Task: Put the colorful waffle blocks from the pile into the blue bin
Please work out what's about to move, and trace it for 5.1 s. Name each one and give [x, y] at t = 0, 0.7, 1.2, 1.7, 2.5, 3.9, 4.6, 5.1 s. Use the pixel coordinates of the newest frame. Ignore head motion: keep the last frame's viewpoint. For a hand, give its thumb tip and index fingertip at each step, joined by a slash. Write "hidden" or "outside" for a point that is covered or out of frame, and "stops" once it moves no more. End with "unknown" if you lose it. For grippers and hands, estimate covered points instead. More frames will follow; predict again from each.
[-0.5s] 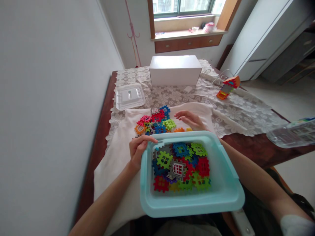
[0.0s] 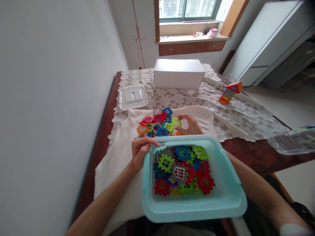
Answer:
lime green waffle block: [176, 123] [169, 128] [172, 127] [174, 128] hidden [193, 148] stops
lime green waffle block: hidden hidden hidden hidden [174, 125] [180, 123] [182, 118] [158, 184]
teal solid waffle block: hidden hidden hidden hidden hidden hidden [187, 120] [204, 159]
right hand: [174, 128]/[175, 120] [169, 140]/[162, 129] [171, 133]/[167, 125] [171, 134]/[170, 127] unknown

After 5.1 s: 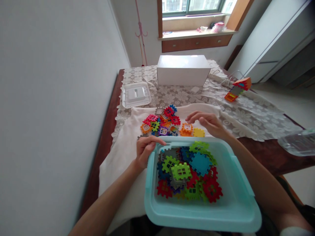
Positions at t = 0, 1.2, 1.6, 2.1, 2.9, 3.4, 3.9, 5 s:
orange solid waffle block: [186, 132] [185, 120] [203, 136] [176, 180] stops
orange block with white window: [187, 128] [187, 128] [187, 128] [187, 128] [187, 126] [201, 155] [190, 174] [190, 174]
yellow waffle block: [199, 133] [199, 133] [198, 132] [198, 131] [187, 124] [202, 153] [201, 193] [201, 193]
red waffle block: hidden hidden hidden hidden [176, 119] [176, 119] [176, 119] [176, 130]
right hand: [199, 123]/[189, 127] [186, 123]/[188, 120] [219, 131]/[201, 129] [195, 136]/[192, 130] [182, 128]/[184, 125] [226, 132]/[205, 130] [180, 125]/[174, 122] [174, 134]/[174, 130]

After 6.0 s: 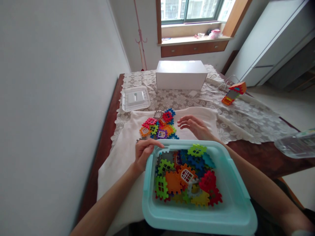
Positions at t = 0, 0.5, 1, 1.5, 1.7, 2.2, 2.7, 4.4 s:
orange solid waffle block: [169, 129] [176, 129] [177, 129] [186, 121] [178, 124] [184, 117] [196, 183] [196, 183]
red waffle block: [168, 117] [168, 117] [173, 124] [176, 125] [175, 125] [185, 119] [212, 194] [212, 194]
right hand: [188, 123]/[177, 122] [176, 133]/[174, 129] [177, 132]/[173, 130] [183, 126]/[182, 120] [177, 129]/[175, 123] [185, 122]/[186, 119] [173, 134]/[167, 128] unknown

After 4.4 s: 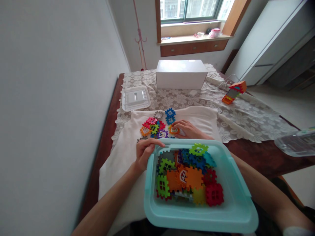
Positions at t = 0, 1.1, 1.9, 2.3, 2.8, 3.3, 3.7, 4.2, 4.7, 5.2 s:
pair of blue waffle blocks: [170, 117] [170, 117] [172, 119] [176, 125] [200, 124] [197, 165] stops
dark blue waffle block: hidden hidden hidden hidden hidden hidden hidden [179, 136] [182, 128] [188, 121]
purple block with white window: [162, 134] [162, 134] [162, 134] [162, 134] [162, 134] [162, 134] [162, 134] [162, 134] [169, 126] [169, 124]

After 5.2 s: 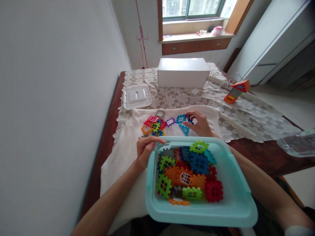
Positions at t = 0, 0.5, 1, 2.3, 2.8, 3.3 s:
dark blue waffle block: [190, 120] [189, 118] [184, 121] [186, 179] stops
teal waffle block: [182, 120] [182, 120] [180, 121] [187, 157] stops
right hand: [182, 122]/[184, 117] [182, 122]/[190, 114] [182, 125]/[183, 122] [184, 133]/[181, 127] unknown

